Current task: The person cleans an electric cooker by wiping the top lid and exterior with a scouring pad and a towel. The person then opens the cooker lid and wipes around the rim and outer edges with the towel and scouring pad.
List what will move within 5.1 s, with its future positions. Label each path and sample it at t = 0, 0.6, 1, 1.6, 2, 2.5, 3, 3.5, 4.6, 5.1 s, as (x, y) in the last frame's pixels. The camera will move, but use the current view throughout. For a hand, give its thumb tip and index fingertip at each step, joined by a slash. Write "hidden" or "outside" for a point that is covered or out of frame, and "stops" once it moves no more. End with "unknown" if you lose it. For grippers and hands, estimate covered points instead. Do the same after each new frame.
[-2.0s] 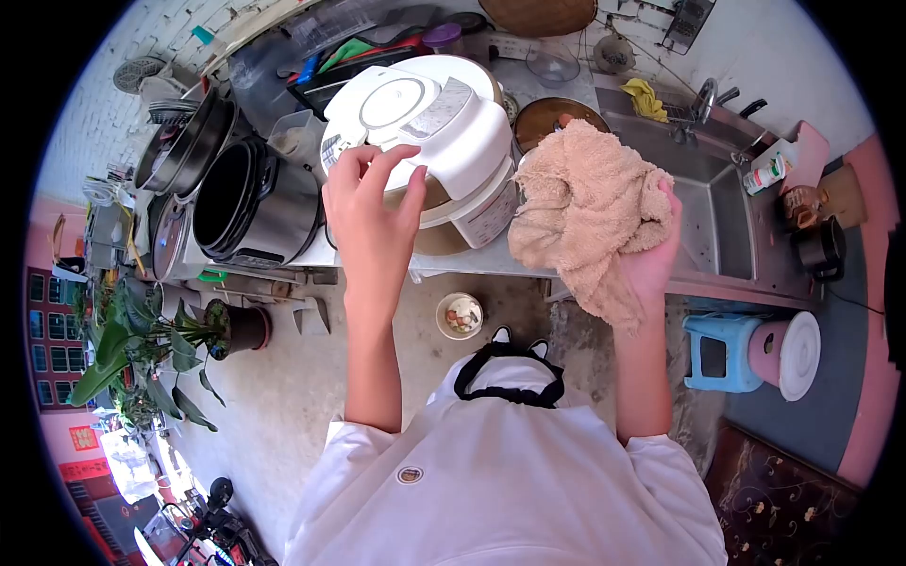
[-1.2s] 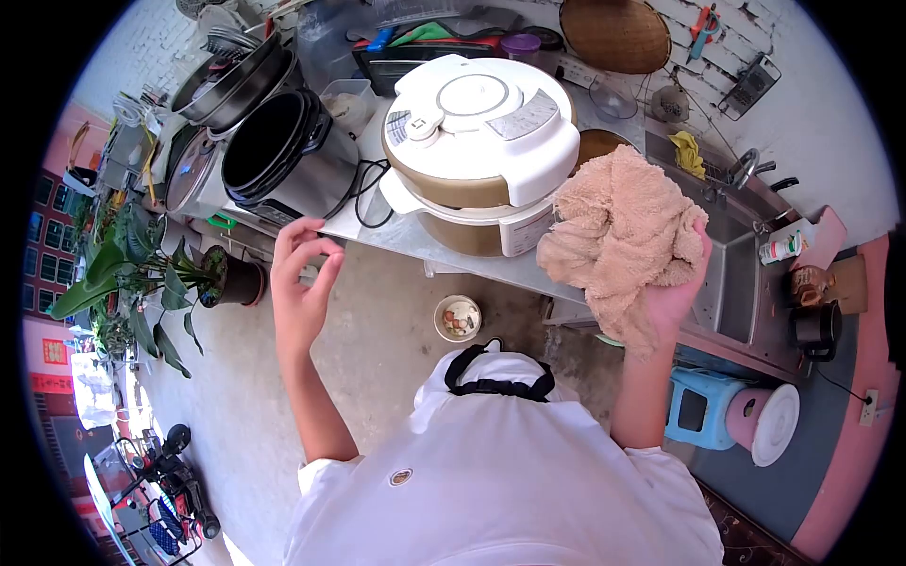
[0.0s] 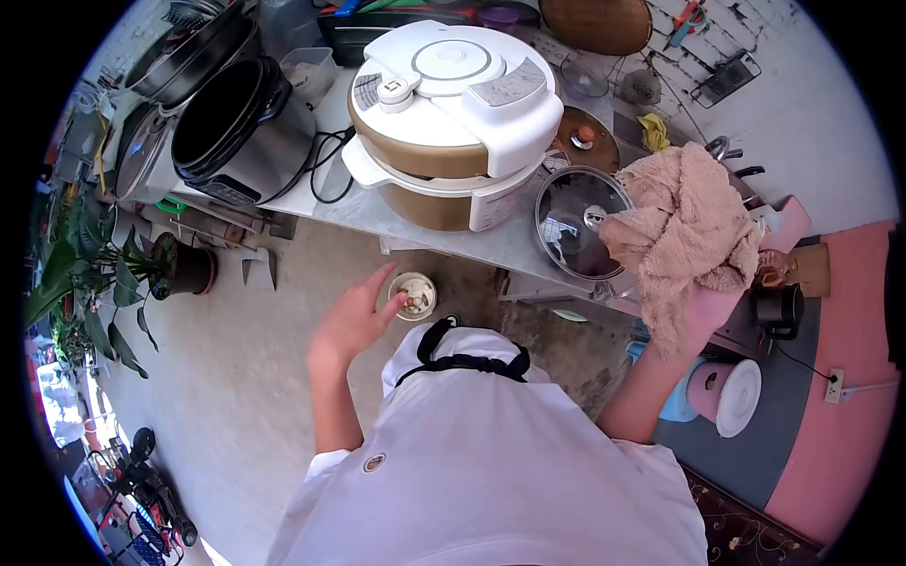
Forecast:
peach towel: (684, 233) (452, 153) (508, 178) (603, 168) (576, 281) (649, 202) (504, 43) (514, 51) (591, 105) (661, 209)
left hand: (403, 299)/(389, 269) (401, 295)/(399, 267) (381, 295)/(381, 270) (449, 243)/(463, 217) (519, 231)/(536, 235) (622, 253)/(632, 186) (520, 116)/(509, 75) (517, 109)/(512, 73) (475, 188)/(457, 131) (477, 177)/(512, 105)
right hand: (759, 249)/(728, 195) (416, 201)/(412, 173) (484, 194)/(511, 167) (660, 188)/(635, 143) (610, 319)/(603, 229) (652, 224)/(638, 170) (503, 56)/(496, 31) (512, 63)/(508, 43) (609, 89)/(595, 84) (691, 205)/(659, 174)

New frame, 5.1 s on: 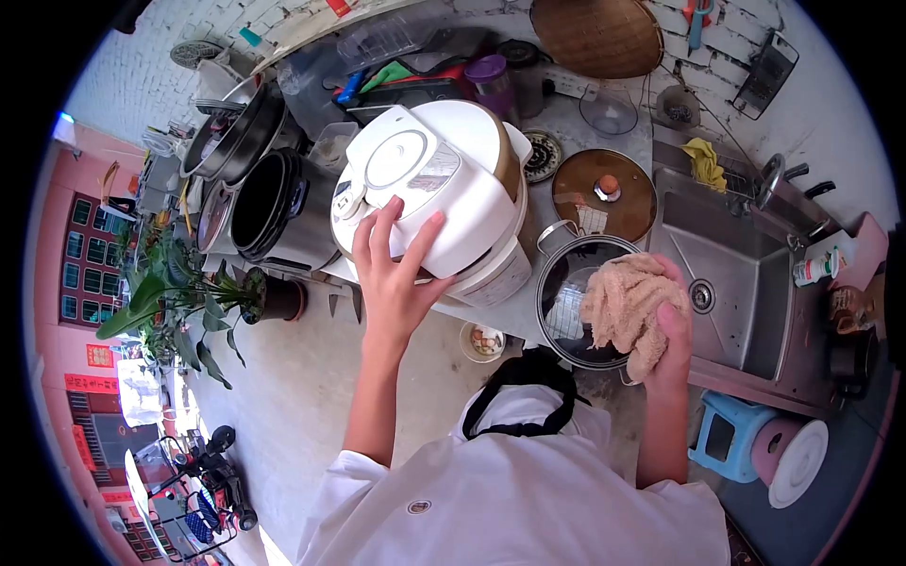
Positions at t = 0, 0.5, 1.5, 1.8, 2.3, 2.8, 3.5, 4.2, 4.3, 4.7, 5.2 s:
peach towel: (630, 307) (680, 312) (633, 313) (611, 261) (513, 127) (509, 125) (518, 131) (665, 311) (707, 338) (712, 364) (677, 363)
white and gold cooker lid: (422, 181) (339, 94) (326, 86) stops
left hand: (439, 278)/(436, 216) (280, 102)/(265, 77) (320, 241)/(309, 217) (351, 292)/(345, 274) (367, 250)/(344, 222) (368, 251)/(349, 225) (366, 248)/(352, 226) (372, 241)/(355, 226) (358, 243)/(339, 229) (404, 273)/(391, 257) (521, 342)/(524, 330)
right hand: (665, 304)/(642, 253) (717, 308)/(698, 266) (662, 311)/(639, 257) (622, 239)/(614, 202) (494, 133)/(504, 115) (495, 137)/(495, 117) (499, 141)/(507, 125) (655, 276)/(668, 271) (715, 308)/(716, 298) (709, 356)/(723, 357) (625, 370)/(632, 346)

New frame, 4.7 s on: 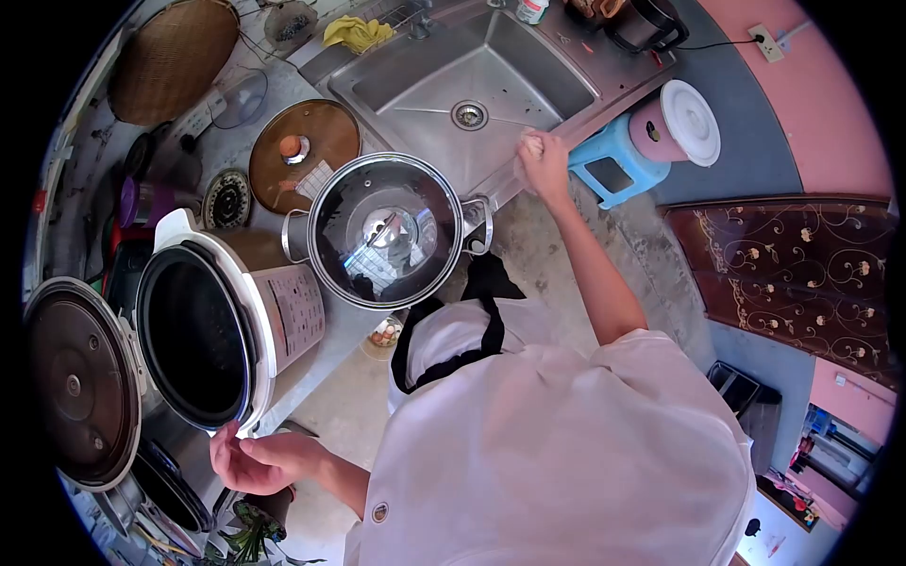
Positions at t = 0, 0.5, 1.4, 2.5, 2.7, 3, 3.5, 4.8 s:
peach towel: (532, 147) (508, 178) stops
gray scouring pad: hidden hidden (432, 96) (165, 234) (152, 237) (155, 239) (158, 230) (203, 154)
left hand: (235, 439)/(218, 441) (345, 373)/(331, 367) (361, 419)/(343, 412) (214, 432)/(210, 433) (213, 430)/(207, 431) (217, 431)/(210, 433) (215, 432)/(210, 432) (209, 462)/(194, 462)
right hand: (520, 147)/(533, 134) (476, 234)/(458, 214) (424, 82)/(412, 88) (174, 233)/(164, 239) (158, 228)/(148, 236) (165, 230)/(153, 237) (164, 222)/(151, 231) (183, 145)/(182, 146)

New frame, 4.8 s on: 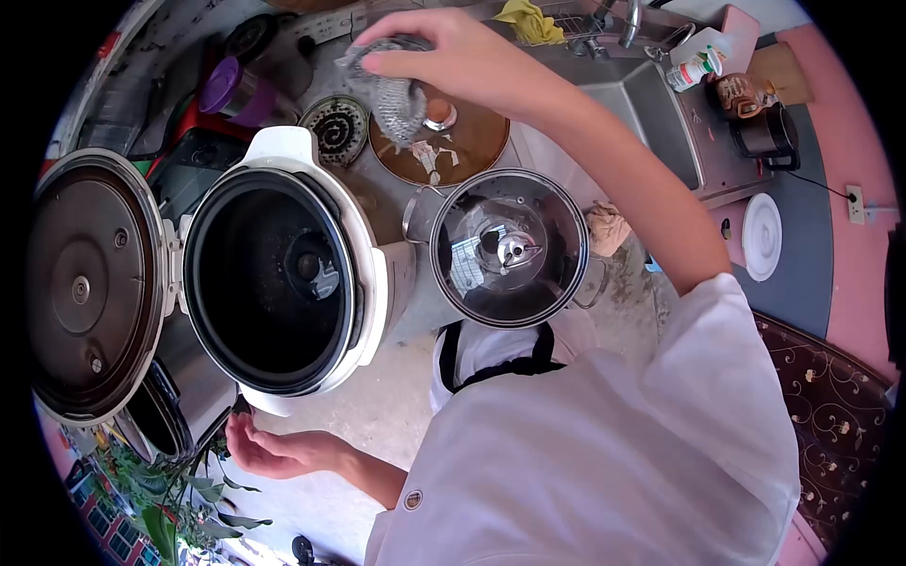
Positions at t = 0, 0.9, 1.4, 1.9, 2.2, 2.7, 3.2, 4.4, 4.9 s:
peach towel: (606, 228) (600, 226) (389, 76) (269, 147) (266, 139) (260, 150) (245, 143) (219, 137) (200, 152)
gray scouring pad: (388, 88) (515, 255) (335, 422) (259, 403) (260, 394) (257, 386) (262, 385) (260, 372) (257, 370)
left hand: (249, 432)/(224, 422) (510, 264)/(493, 239) (337, 431)/(311, 443) (261, 414)/(243, 415) (260, 401)/(242, 406) (255, 396)/(241, 403) (261, 394)/(247, 406) (258, 378)/(242, 389) (260, 375)/(244, 386)
right hand: (371, 63)/(356, 59) (596, 238)/(605, 210) (379, 91)/(364, 46) (279, 158)/(255, 147) (222, 139)/(232, 127) (288, 162)/(237, 154) (283, 159)/(231, 136) (233, 157)/(214, 127) (218, 166)/(200, 139)

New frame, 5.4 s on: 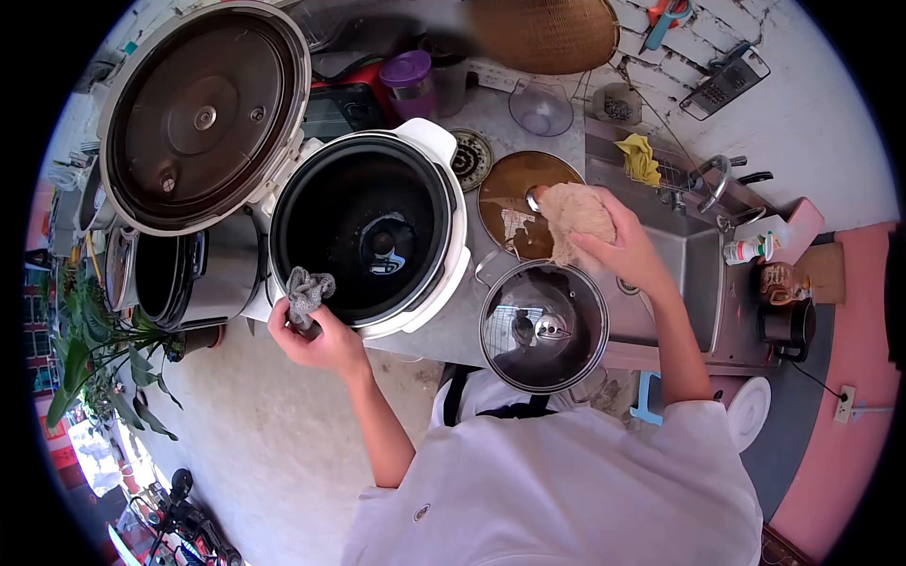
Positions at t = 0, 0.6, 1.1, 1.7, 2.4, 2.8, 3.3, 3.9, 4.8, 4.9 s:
peach towel: (576, 219) (619, 353) (619, 370) stops
gray scouring pad: (307, 296) (295, 353) (294, 385) (294, 334) (303, 338) (293, 318) (275, 340) (324, 367) (284, 307) (300, 328)
left hand: (303, 298)/(288, 296) (296, 370)/(273, 363) (287, 397)/(273, 387) (289, 337)/(282, 324) (294, 337)/(293, 327) (285, 325)/(288, 315) (278, 340)/(264, 322) (268, 374)/(253, 340) (293, 323)/(300, 300) (290, 324)/(298, 304)
right hand: (574, 236)/(575, 195) (606, 370)/(623, 341) (689, 312)/(705, 296) (363, 378)/(354, 365) (419, 400)/(410, 395) (436, 407)/(430, 401) (413, 414)/(410, 400) (334, 378)/(308, 360) (288, 321)/(285, 302) (297, 335)/(297, 317)

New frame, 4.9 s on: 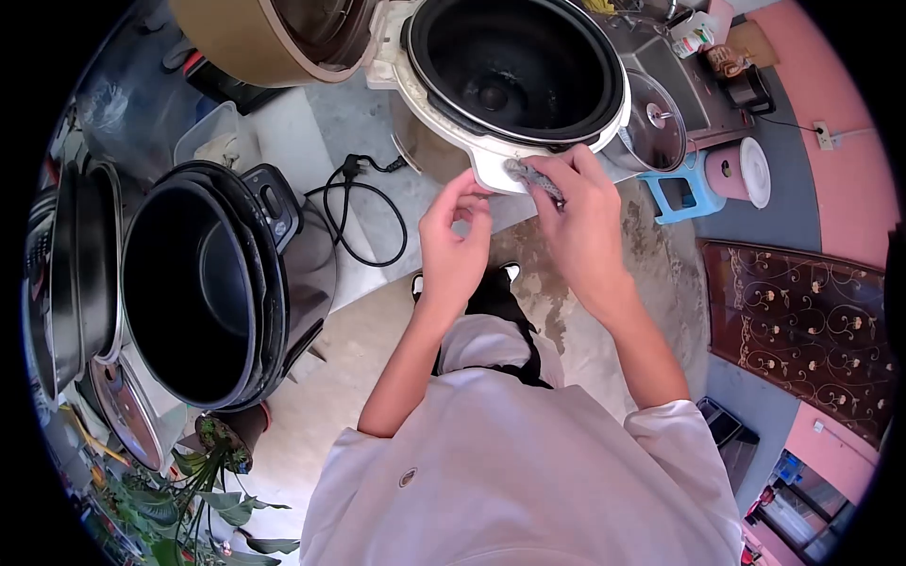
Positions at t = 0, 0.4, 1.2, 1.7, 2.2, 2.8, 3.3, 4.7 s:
peach towel: (675, 155) (675, 155) (675, 155) (675, 155) (675, 155) (675, 155) (675, 155) (541, 208)
gray scouring pad: (534, 177) (520, 175) (532, 175) (501, 192) (489, 225) (512, 256) (482, 272) (423, 300)
left hand: (482, 206)/(485, 171) (480, 208)/(491, 177) (475, 219)/(487, 177) (465, 221)/(480, 181) (442, 238)/(459, 210) (479, 248)/(489, 227) (474, 275)/(461, 262) (405, 302)/(404, 287)
right hand: (526, 194)/(524, 164) (529, 196)/(525, 171) (532, 191)/(536, 164) (498, 207)/(498, 177) (496, 223)/(483, 204) (514, 272)/(511, 245) (630, 225)/(628, 226) (520, 217)/(549, 162)

